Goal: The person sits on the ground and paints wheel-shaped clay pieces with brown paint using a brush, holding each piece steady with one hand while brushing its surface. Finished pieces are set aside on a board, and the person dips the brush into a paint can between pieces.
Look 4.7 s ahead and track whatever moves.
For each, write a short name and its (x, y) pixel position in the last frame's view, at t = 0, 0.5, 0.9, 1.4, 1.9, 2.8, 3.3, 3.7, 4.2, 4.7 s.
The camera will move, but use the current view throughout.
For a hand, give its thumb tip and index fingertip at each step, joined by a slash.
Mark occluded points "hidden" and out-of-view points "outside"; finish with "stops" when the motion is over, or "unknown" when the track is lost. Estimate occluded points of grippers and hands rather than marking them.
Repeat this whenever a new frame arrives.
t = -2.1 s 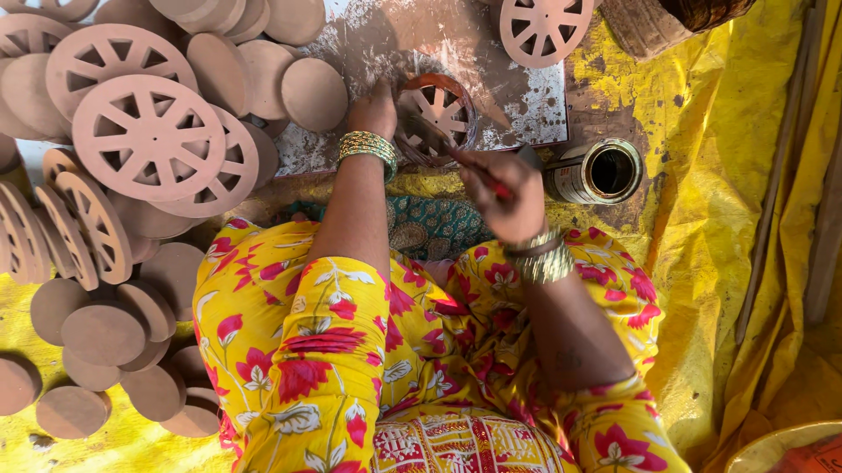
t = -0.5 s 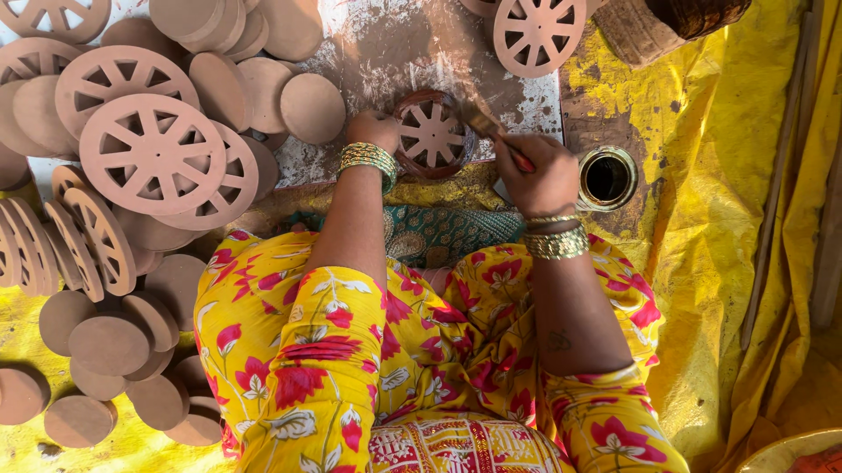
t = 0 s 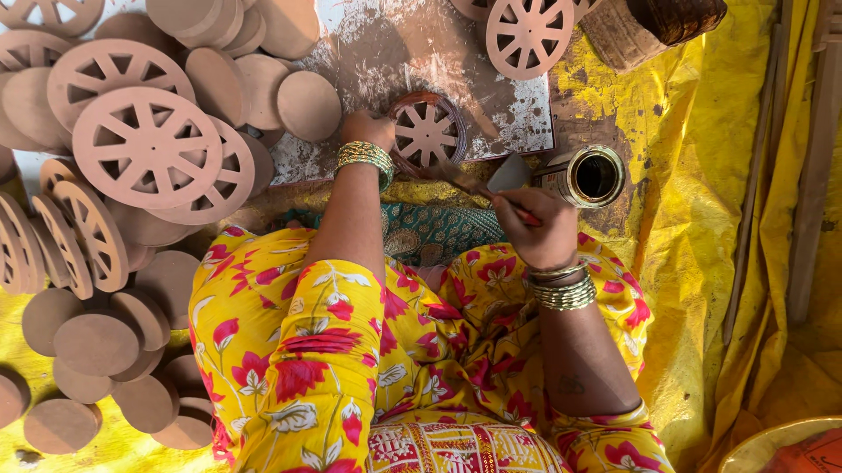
red-handled paintbrush: (484, 193) (440, 141) (446, 135) (436, 145) (436, 170) (451, 192) (453, 165) (458, 133) (477, 129) (495, 168)
left hand: (385, 112)/(384, 124) (371, 82)/(380, 122) (367, 84)/(381, 129) (365, 84)/(377, 126) (364, 85)/(376, 128) (384, 103)/(379, 134) (388, 104)/(383, 119) (382, 97)/(380, 110) (391, 119)/(390, 124) (388, 116)/(381, 119)
right hand: (500, 198)/(503, 192) (454, 154)/(455, 147) (455, 150)/(457, 135) (448, 165)/(449, 150) (444, 190)/(441, 172) (461, 210)/(457, 194) (459, 182)/(459, 168) (467, 153)/(470, 136) (483, 144)/(489, 131) (507, 170)/(513, 173)

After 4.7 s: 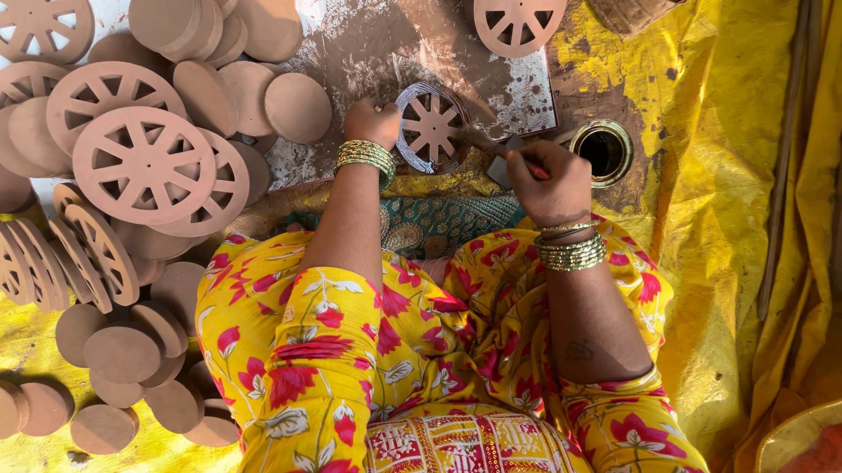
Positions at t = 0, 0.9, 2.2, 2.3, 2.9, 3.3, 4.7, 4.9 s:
red-handled paintbrush: (500, 151) (508, 159) (469, 181) (458, 181) (624, 170) (594, 166) (654, 173) (640, 166)
spoked clay wheel with brown paint: (432, 127) (436, 130) (431, 130) (430, 131) (398, 124) (379, 126) (393, 121) (393, 120)
left hand: (390, 107)/(384, 110) (393, 101)/(393, 118) (378, 85)/(381, 95) (380, 87)/(383, 97) (353, 85)/(357, 73) (328, 78)/(330, 88) (337, 74)/(338, 83) (339, 75)/(339, 78)
right hand: (512, 152)/(519, 155) (523, 167)/(527, 160) (486, 198)/(481, 181) (473, 200)/(469, 181) (636, 178)/(642, 165) (593, 168)/(597, 159) (673, 180)/(678, 171) (659, 176)/(661, 166)

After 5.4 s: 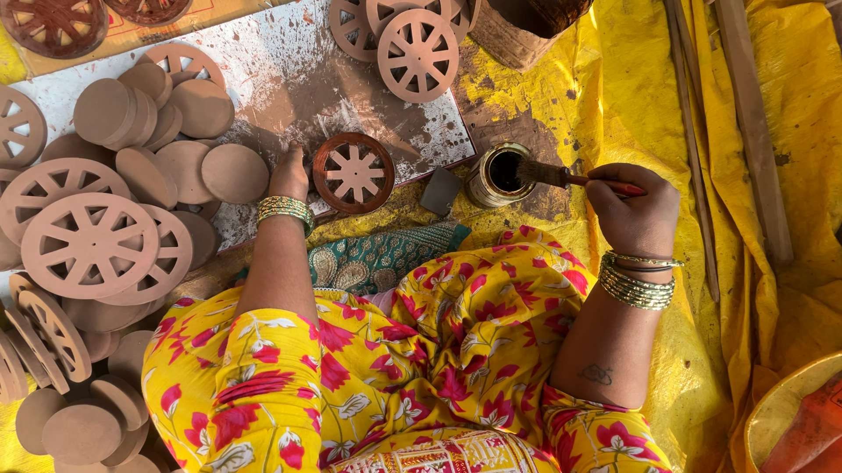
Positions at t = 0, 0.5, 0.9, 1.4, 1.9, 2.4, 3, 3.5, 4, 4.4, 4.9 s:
red-handled paintbrush: (579, 180) (577, 178) (573, 179) (462, 162) (417, 188) (409, 200) (402, 177) (395, 173) (418, 176) (406, 191) (409, 188)
spoked clay wheel with brown paint: (353, 172) (354, 172) (354, 172) (369, 169) (388, 165) (389, 167) (380, 170) (374, 174) stops
left hand: (295, 144)/(294, 137) (294, 140)/(297, 148) (296, 136)/(299, 144) (318, 126)/(313, 131) (341, 122)/(339, 137) (352, 132)/(356, 153) (340, 135)/(344, 149) (332, 139)/(338, 156) (331, 140)/(337, 159) (332, 142)/(339, 163) (331, 144)/(338, 169)
right hand: (594, 185)/(596, 176) (592, 185)/(594, 173) (590, 183)/(589, 174) (502, 183)/(488, 185) (430, 204)/(428, 193) (424, 222)/(422, 204) (414, 191)/(412, 180) (405, 189)/(402, 170) (427, 189)/(426, 173) (420, 208)/(416, 193) (426, 209)/(421, 194)

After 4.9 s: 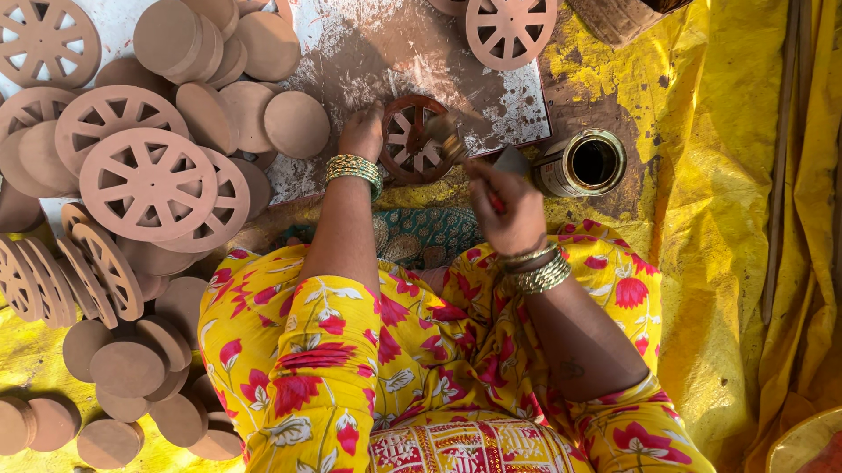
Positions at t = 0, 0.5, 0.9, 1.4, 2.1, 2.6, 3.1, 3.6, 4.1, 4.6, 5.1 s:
red-handled paintbrush: (463, 160) (441, 172) (494, 164) (476, 160) (461, 177) (462, 180) (449, 189) (453, 198) (451, 187) (450, 181) (449, 173)
right hand: (477, 185)/(474, 168) (454, 195)/(454, 174) (500, 183)/(497, 163) (489, 185)/(485, 165) (475, 199)/(469, 178) (476, 204)/(469, 184) (462, 215)/(455, 194) (468, 220)/(462, 198) (467, 219)/(460, 194) (458, 201)/(453, 178) (460, 201)/(456, 179)

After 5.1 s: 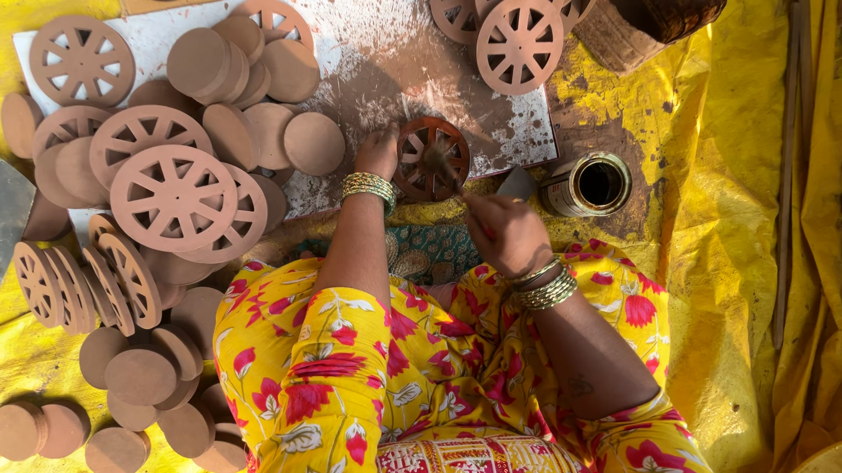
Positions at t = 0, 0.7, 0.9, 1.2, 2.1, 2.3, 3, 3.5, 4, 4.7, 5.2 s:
red-handled paintbrush: (458, 192) (442, 200) (472, 191) (464, 192) (433, 180) (469, 186) (425, 190) (423, 188) (430, 185) (455, 180) (453, 184)
right hand: (468, 219)/(464, 198) (462, 229)/(455, 211) (476, 215)/(474, 190) (472, 213)/(464, 192) (450, 215)/(443, 190) (477, 206)/(474, 188) (436, 224)/(434, 200) (442, 224)/(434, 201) (447, 216)/(439, 196) (464, 201)/(459, 179) (464, 207)/(458, 187)

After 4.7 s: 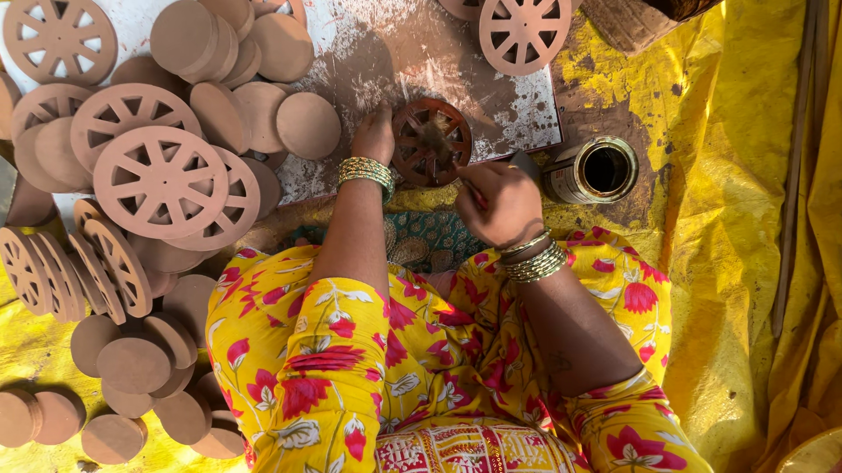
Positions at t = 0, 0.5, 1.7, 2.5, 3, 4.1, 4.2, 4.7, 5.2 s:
red-handled paintbrush: (455, 164) (453, 169) (470, 165) (435, 189) (467, 137) (463, 195) (452, 199) (435, 179) (429, 190)
right hand: (464, 186)/(459, 163) (463, 193)/(458, 172) (473, 196)/(472, 167) (437, 231)/(437, 205) (469, 178)/(468, 150) (464, 237)/(462, 212) (456, 248)/(454, 222) (458, 229)/(455, 198) (442, 226)/(437, 211)

